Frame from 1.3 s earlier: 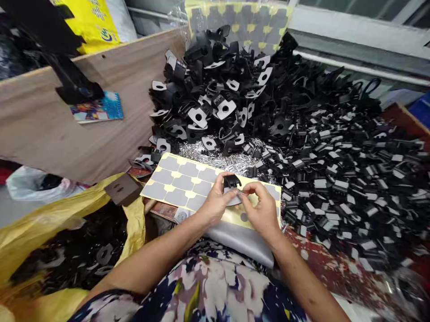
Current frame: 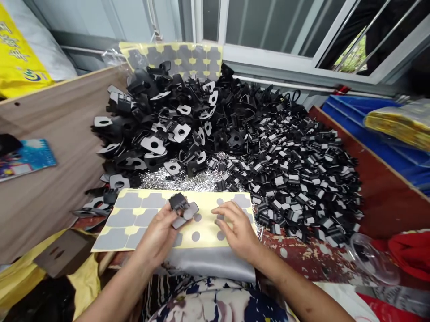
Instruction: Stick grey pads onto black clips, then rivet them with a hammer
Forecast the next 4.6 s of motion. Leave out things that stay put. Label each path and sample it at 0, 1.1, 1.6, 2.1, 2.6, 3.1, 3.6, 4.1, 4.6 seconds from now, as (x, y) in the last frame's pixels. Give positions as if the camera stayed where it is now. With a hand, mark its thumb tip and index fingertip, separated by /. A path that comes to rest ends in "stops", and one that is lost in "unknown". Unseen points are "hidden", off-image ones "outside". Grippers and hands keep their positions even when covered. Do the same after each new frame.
yellow backing sheet of grey pads: (178, 220) (178, 220) (178, 220) (185, 220) (184, 218) (185, 217) (189, 222) stops
black clip with grey pad: (183, 209) (177, 80) hidden hidden hidden hidden hidden hidden hidden
black plastic clip: hidden (239, 138) (258, 158) (237, 201) (235, 202) (235, 201) (236, 209) (244, 217) (242, 215)
grey adhesive pad: hidden (240, 231) (240, 231) (240, 231) (233, 233) (231, 232) (254, 234) (248, 226) (249, 228)
left hand: (187, 207)/(185, 203) (147, 100)/(140, 88) (225, 211)/(226, 209) (245, 200)/(237, 189) (241, 204)/(235, 192) (239, 203)/(235, 191) (241, 201)/(238, 193) (239, 202)/(246, 200) (252, 218)/(242, 202)
right hand: (218, 221)/(211, 219) (237, 143)/(232, 140) (262, 161)/(264, 148) (247, 218)/(246, 212) (239, 238)/(235, 244) (243, 235)/(237, 239) (260, 224)/(261, 215) (255, 218)/(256, 215) (253, 222)/(253, 214)

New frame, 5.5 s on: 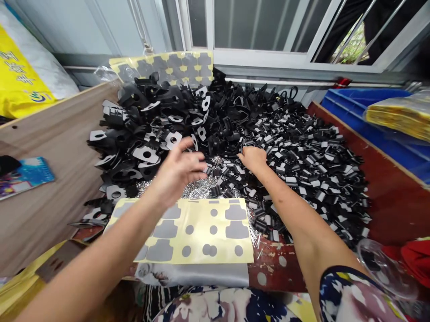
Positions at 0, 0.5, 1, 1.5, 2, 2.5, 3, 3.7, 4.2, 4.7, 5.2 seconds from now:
black plastic clip: (245, 148) (238, 188) (244, 204) (241, 213) (241, 221) (241, 219) (238, 225) hidden hidden hidden hidden
grey adhesive pad: (236, 230) (236, 230) (235, 228) (249, 226) (242, 223) (240, 226) (238, 234) hidden hidden hidden hidden
black plastic clip: hidden hidden hidden hidden hidden hidden hidden (231, 147) (229, 205) (233, 249) (232, 246)
grey adhesive pad: (235, 212) (235, 212) (235, 212) (235, 212) (235, 212) (235, 212) (235, 212) (235, 212) (235, 212) (236, 213) (209, 203)
left hand: (198, 153)/(191, 138) (237, 190)/(236, 186) (250, 210)/(248, 194) (246, 204)/(245, 197) (238, 206)/(244, 204) (249, 223)/(243, 205) (248, 233)/(242, 213) (212, 189)/(213, 182) (233, 211)/(234, 195) (234, 248)/(249, 232) (235, 248)/(244, 231)
right hand: (239, 153)/(243, 155) (249, 194)/(246, 195) (248, 234)/(243, 237) (267, 227)/(268, 223) (255, 222)/(256, 222) (253, 223)/(253, 223) (246, 230)/(251, 212) (238, 151)/(229, 146) (245, 212)/(239, 204) (246, 218)/(243, 217) (234, 221)/(229, 211)

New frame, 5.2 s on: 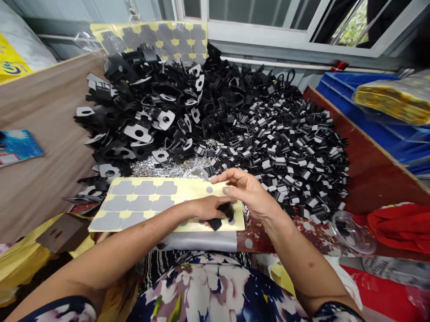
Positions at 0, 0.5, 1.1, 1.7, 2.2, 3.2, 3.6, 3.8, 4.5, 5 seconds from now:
yellow backing sheet of grey pads: (172, 204) (172, 204) (172, 204) (172, 204) (171, 205) (213, 201) stops
black plastic clip: (222, 215) (202, 193) (200, 195) (198, 196) (198, 185) (211, 131) stops
grey adhesive pad: (200, 174) (208, 200) (205, 201) (204, 204) (202, 190) (211, 131) stops
black plastic clip: hidden hidden hidden hidden hidden (224, 134) (205, 179) (209, 186) (203, 197) (204, 200)
grey adhesive pad: hidden hidden hidden hidden hidden hidden (198, 217) (200, 218) (208, 206) (205, 208)
left hand: (226, 218)/(234, 205) (197, 182)/(206, 177) (196, 183)/(205, 178) (208, 196)/(200, 187) (197, 211)/(194, 184) (234, 210)/(241, 197) (209, 178)/(208, 163) (212, 189)/(212, 175) (198, 185)/(206, 182) (197, 188)/(206, 186)
right hand: (223, 189)/(219, 181) (221, 194)/(219, 189) (217, 194)/(215, 189) (213, 201)/(211, 183) (206, 181)/(209, 178) (222, 135)/(222, 136) (217, 198)/(204, 195) (220, 220)/(209, 218) (220, 200)/(224, 197) (218, 202)/(220, 200)

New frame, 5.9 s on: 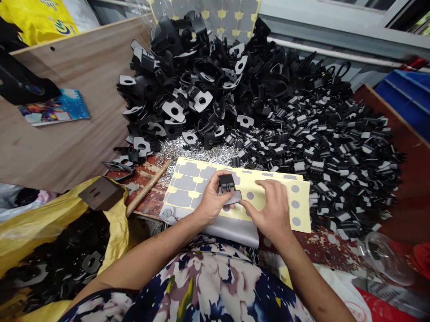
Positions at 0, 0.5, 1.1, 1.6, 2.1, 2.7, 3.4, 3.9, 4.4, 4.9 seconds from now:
black plastic clip: (228, 188) (231, 176) hidden hidden hidden hidden hidden hidden hidden hidden
grey adhesive pad: (232, 198) (231, 181) hidden hidden hidden hidden hidden hidden hidden hidden
black plastic clip: hidden hidden (278, 120) (286, 175) (279, 201) (245, 180) (216, 172) (221, 182) (230, 189) (229, 191)
grey adhesive pad: hidden hidden (232, 190) (232, 190) (232, 190) (226, 191) (220, 193) (236, 202) (229, 196) (229, 198)
left hand: (238, 190)/(230, 176) (234, 180)/(237, 159) (234, 185)/(234, 184) (232, 186)/(233, 183) (265, 205)/(281, 203) (251, 188)/(253, 179) (222, 176)/(218, 162) (218, 169)/(221, 168) (223, 174)/(231, 176) (224, 180)/(229, 177)
right hand: (243, 198)/(252, 184) (253, 174)/(252, 173) (277, 122)/(275, 121) (279, 128)/(281, 125) (304, 163)/(295, 161) (309, 184)/(319, 167) (240, 206)/(234, 206) (248, 195)/(254, 189) (243, 192)/(246, 190) (242, 193)/(244, 192)

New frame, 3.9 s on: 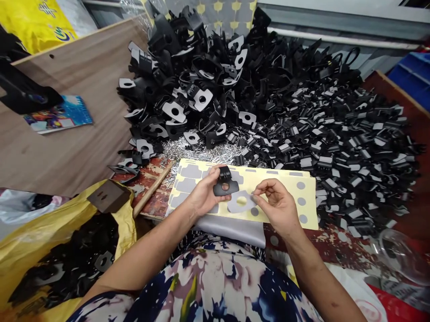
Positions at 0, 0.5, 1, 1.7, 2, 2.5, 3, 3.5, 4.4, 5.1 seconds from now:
black plastic clip: (225, 182) (234, 189) (233, 190) (231, 195) (229, 180) (209, 119) (183, 41) stops
grey adhesive pad: (241, 202) (234, 196) (233, 198) (232, 206) (229, 185) (208, 120) (183, 41) stops
black plastic clip: hidden hidden hidden hidden hidden (258, 87) (247, 178) (217, 171) (230, 183) (225, 184)
grey adhesive pad: (235, 176) (235, 176) (235, 176) (235, 176) (235, 176) (235, 176) (235, 177) (236, 178) (231, 189) (230, 193)
left hand: (221, 169)/(225, 168) (226, 174)/(235, 175) (228, 180)/(233, 176) (238, 199)/(235, 179) (225, 185)/(233, 158) (235, 174)/(237, 172) (246, 191)/(244, 162) (220, 172)/(216, 161) (225, 169)/(232, 168) (233, 185)/(225, 172)
right hand: (253, 195)/(259, 189) (248, 192)/(251, 189) (247, 193)/(249, 192) (241, 197)/(241, 185) (256, 165)/(251, 168) (255, 88)/(259, 79) (257, 166)/(241, 158) (250, 187)/(243, 184) (243, 185)/(243, 178) (238, 193)/(235, 182)

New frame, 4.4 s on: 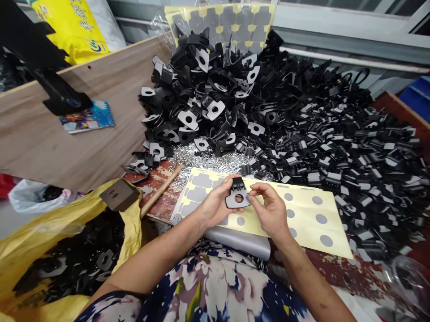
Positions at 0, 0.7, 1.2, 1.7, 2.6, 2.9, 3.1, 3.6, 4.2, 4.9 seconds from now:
black plastic clip: (238, 192) (233, 193) (234, 202) hidden hidden hidden hidden hidden hidden hidden
grey adhesive pad: (238, 199) (237, 202) (233, 208) hidden hidden hidden hidden hidden hidden hidden
black plastic clip: hidden hidden hidden (284, 124) (233, 189) (235, 195) (238, 198) (238, 199) (235, 198) (201, 13)
grey adhesive pad: (217, 215) (217, 215) (217, 215) (217, 215) (218, 245) (240, 203) (238, 204) (238, 205) (235, 209) hidden
left hand: (234, 178)/(240, 177) (240, 195)/(233, 181) (233, 213)/(243, 183) (250, 179)/(251, 173) (238, 194)/(237, 178) (232, 182)/(240, 181) (234, 183)/(242, 183) (233, 185)/(241, 183) (245, 202)/(237, 186) (248, 156)/(249, 153)
right hand: (250, 196)/(251, 188) (244, 203)/(243, 192) (261, 174)/(255, 174) (273, 135)/(280, 118) (237, 243)/(234, 234) (252, 202)/(253, 196) (250, 203)/(252, 196) (249, 203)/(250, 197) (244, 206)/(251, 182) (283, 125)/(278, 119)

